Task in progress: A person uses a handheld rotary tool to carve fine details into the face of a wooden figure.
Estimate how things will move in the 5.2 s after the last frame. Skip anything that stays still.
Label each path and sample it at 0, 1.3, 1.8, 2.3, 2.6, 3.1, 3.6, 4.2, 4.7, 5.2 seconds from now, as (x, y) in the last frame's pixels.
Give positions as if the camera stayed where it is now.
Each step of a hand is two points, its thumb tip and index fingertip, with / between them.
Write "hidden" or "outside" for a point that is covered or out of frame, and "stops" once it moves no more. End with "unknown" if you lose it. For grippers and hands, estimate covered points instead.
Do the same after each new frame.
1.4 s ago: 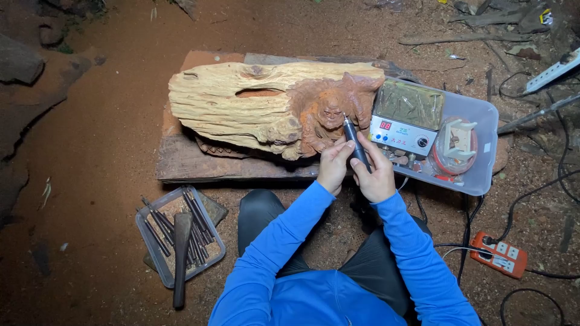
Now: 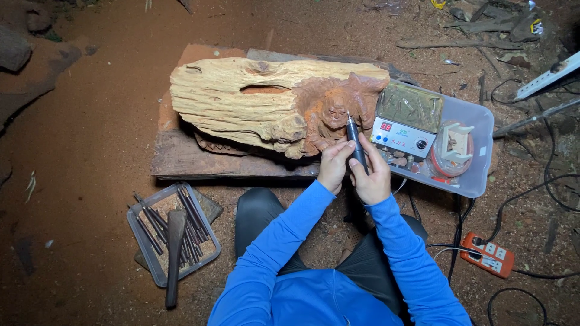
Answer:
black handheld rotary tool: (357, 149) (323, 155) (325, 149) stops
left hand: (355, 140)/(361, 144) (321, 148)/(329, 155) (324, 146)/(333, 153) (325, 148)/(333, 154) (326, 149)/(334, 156) stops
right hand: (353, 159)/(361, 132) (315, 168)/(330, 136) (319, 160)/(335, 130) (319, 160)/(335, 128) (318, 161)/(334, 129) stops

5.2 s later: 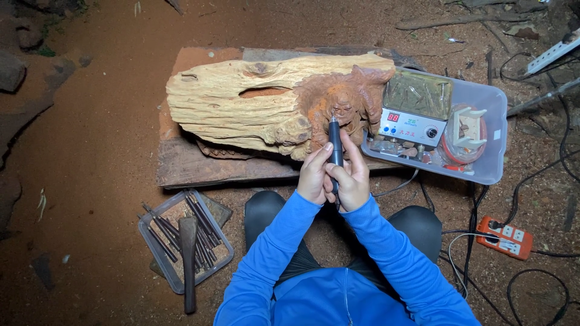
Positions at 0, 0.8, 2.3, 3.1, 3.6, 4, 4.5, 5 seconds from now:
black handheld rotary tool: (335, 152) (288, 168) (380, 150) (380, 147) (378, 148) (377, 149) (375, 149) (358, 163)
left hand: (337, 152)/(345, 156) (282, 171)/(288, 164) (370, 147)/(376, 136) (370, 144)/(376, 134) (369, 145)/(376, 137) (367, 145)/(375, 138) (367, 145)/(374, 137) (354, 157)/(361, 151)
right hand: (329, 166)/(343, 131) (289, 182)/(280, 154) (377, 158)/(377, 133) (377, 155)/(378, 131) (375, 157)/(378, 133) (373, 157)/(377, 133) (371, 158)/(376, 134) (356, 181)/(363, 146)

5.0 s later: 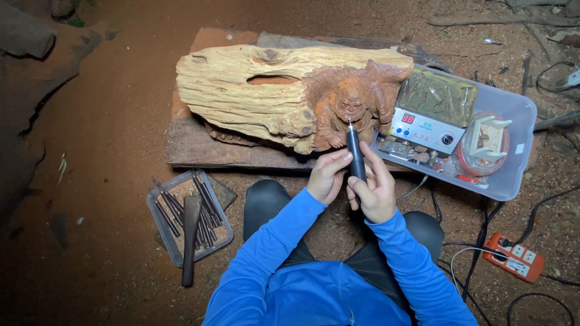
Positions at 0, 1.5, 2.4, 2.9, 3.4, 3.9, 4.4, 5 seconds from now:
black handheld rotary tool: (356, 160) (346, 150) (352, 158) (356, 163) (353, 161) (371, 169) (382, 176) (388, 172)
left hand: (353, 154)/(362, 149) (342, 143)/(350, 150) (351, 153)/(361, 153) (352, 157)/(361, 158) (351, 155)/(359, 155) (369, 165)/(377, 162) (379, 173)/(385, 166) (386, 171)/(392, 165)
right hand: (352, 178)/(362, 143) (342, 167)/(353, 133) (347, 175)/(359, 141) (350, 179)/(362, 146) (349, 177)/(358, 143) (365, 185)/(380, 154) (375, 185)/(388, 159) (380, 184)/(392, 159)

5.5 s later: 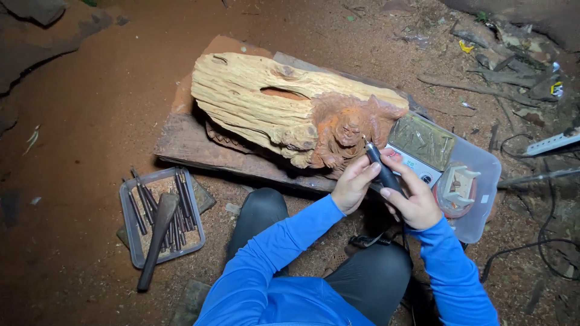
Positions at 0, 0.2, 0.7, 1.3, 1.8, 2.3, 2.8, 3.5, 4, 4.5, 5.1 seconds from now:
black handheld rotary tool: (386, 177) (389, 186) (394, 165) (385, 159) (387, 159) (390, 160) (392, 162) (400, 156) (402, 155) (403, 154) (408, 151)
left hand: (385, 164)/(395, 149) (385, 163)/(396, 157) (369, 140)/(384, 136) (362, 135)/(370, 128) (364, 134)/(371, 129) (368, 136)/(375, 132) (369, 137)/(376, 135) (375, 134)/(383, 136) stops
right hand: (383, 190)/(384, 157) (409, 201)/(387, 169) (389, 171)/(395, 146) (373, 157)/(378, 142) (378, 159)/(382, 143) (382, 161)/(384, 145) (385, 164)/(386, 149) (386, 147)/(387, 135) (384, 145)/(385, 135) (385, 146)/(386, 136) (386, 140)/(386, 131)

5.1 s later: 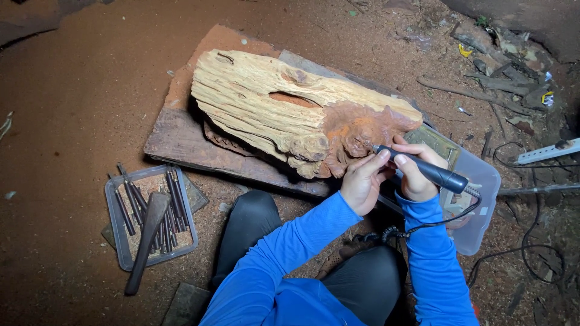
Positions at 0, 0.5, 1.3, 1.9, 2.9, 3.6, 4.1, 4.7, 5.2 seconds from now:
black handheld rotary tool: (423, 168) (423, 169) (425, 167) (407, 178) (382, 195) (384, 195) (366, 221) (378, 205) (349, 195)
left hand: (389, 149)/(394, 153) (389, 149)/(393, 151) (390, 149)/(394, 148) (381, 148)/(386, 154) (375, 158)/(383, 157) (382, 157)/(389, 159) (372, 190)/(381, 192) (379, 196)/(385, 195) (353, 186)/(358, 197)
right hand: (400, 155)/(399, 145) (398, 154)/(400, 145) (402, 150)/(402, 140) (389, 161)/(392, 150) (366, 175)/(377, 159) (367, 175)/(381, 160) (367, 231)/(370, 202) (373, 226)/(383, 190) (338, 205)/(360, 178)

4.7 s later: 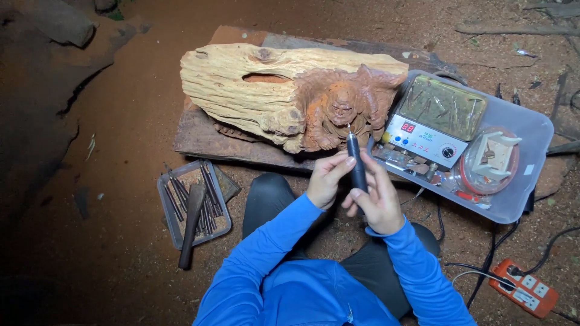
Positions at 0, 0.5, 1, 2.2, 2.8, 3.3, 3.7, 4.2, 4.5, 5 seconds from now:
black handheld rotary tool: (357, 168) (325, 161) (324, 157) (336, 157) (346, 171) (396, 161) (390, 134) (391, 131) (393, 132) (351, 157)
left hand: (355, 158)/(364, 156) (324, 151)/(333, 162) (321, 144)/(330, 159) (333, 149)/(342, 158) (346, 153)/(355, 139) (367, 136)/(378, 133) (355, 120)/(363, 125) (357, 117)/(367, 116) (358, 118)/(371, 114) (334, 122)/(345, 121)
right hand: (353, 189)/(363, 152) (319, 173)/(338, 143) (321, 169)/(340, 140) (331, 171)/(349, 144) (341, 184)/(358, 151) (389, 154)/(388, 130) (368, 127)/(369, 115) (365, 122)/(368, 112) (363, 122)/(366, 112) (328, 142)/(337, 129)

